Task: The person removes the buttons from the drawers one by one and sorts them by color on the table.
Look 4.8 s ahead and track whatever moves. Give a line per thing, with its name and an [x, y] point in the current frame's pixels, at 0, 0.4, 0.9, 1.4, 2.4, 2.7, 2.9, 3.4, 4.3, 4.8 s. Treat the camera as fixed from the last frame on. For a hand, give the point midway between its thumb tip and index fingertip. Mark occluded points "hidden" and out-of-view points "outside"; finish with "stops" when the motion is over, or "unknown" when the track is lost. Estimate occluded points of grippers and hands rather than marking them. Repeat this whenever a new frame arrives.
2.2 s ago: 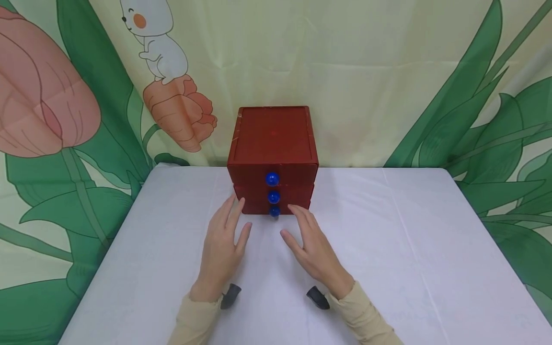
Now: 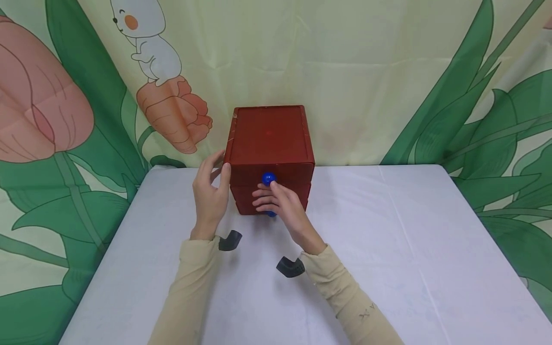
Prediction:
red drawer with blue knob: [269, 174] [269, 174] [270, 174] [270, 176] [269, 181] [269, 183] [269, 184] [268, 186] [268, 191] [267, 196]
right hand: [265, 185] [265, 182] [264, 181] [265, 183] [265, 193] [265, 195] [265, 197] [265, 201] [264, 207] [264, 214]

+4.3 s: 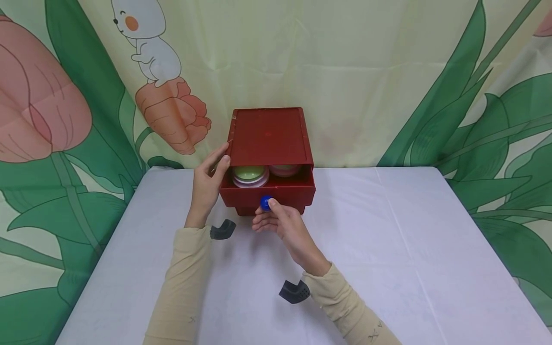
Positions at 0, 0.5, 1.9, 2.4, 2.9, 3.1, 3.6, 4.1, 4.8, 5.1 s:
red drawer with blue knob: [267, 192] [267, 196] [266, 204] [265, 206] stops
right hand: [263, 208] [263, 214] [263, 226] [261, 230] [262, 231] [261, 233] [262, 235] [270, 234] [286, 232] [289, 228]

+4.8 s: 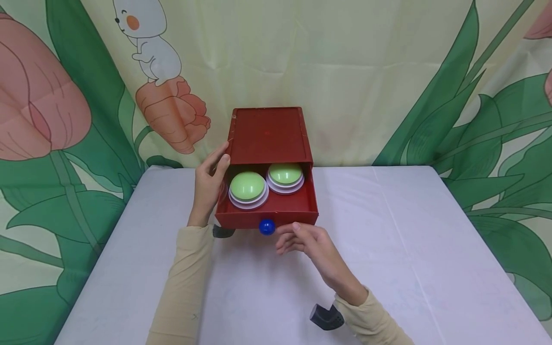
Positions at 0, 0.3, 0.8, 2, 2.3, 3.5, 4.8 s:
right hand: [287, 229] [290, 225] [293, 216] [276, 182] [268, 179] [244, 184] [246, 188]

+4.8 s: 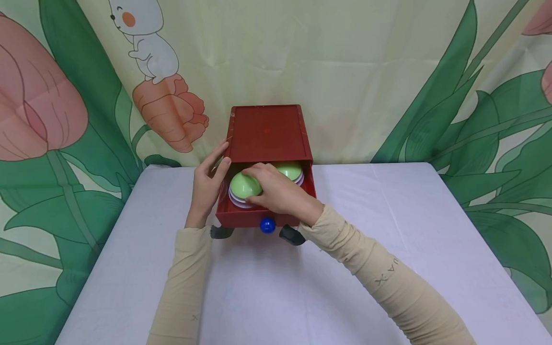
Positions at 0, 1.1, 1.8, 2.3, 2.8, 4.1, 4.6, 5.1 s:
green button with white base: [247, 188] [248, 187] [254, 186] [263, 180] [281, 172] [325, 163] [337, 162] [337, 167]
right hand: [245, 187] [245, 186] [251, 185] [261, 180] [279, 170] [329, 160] [339, 157] [341, 163]

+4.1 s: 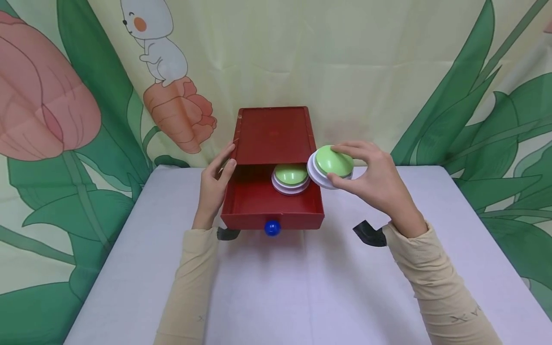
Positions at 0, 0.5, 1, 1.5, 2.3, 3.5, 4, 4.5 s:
green button with white base: [330, 166] [342, 163] [343, 167] [343, 174] [337, 185] [344, 191] [344, 191] [345, 186]
right hand: [335, 163] [346, 160] [348, 166] [348, 171] [341, 183] [347, 188] [347, 188] [342, 174]

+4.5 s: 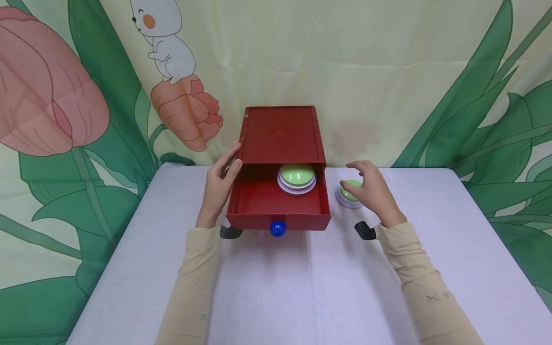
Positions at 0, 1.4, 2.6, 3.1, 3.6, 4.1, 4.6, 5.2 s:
right hand: [349, 175] [315, 174] [293, 188] stops

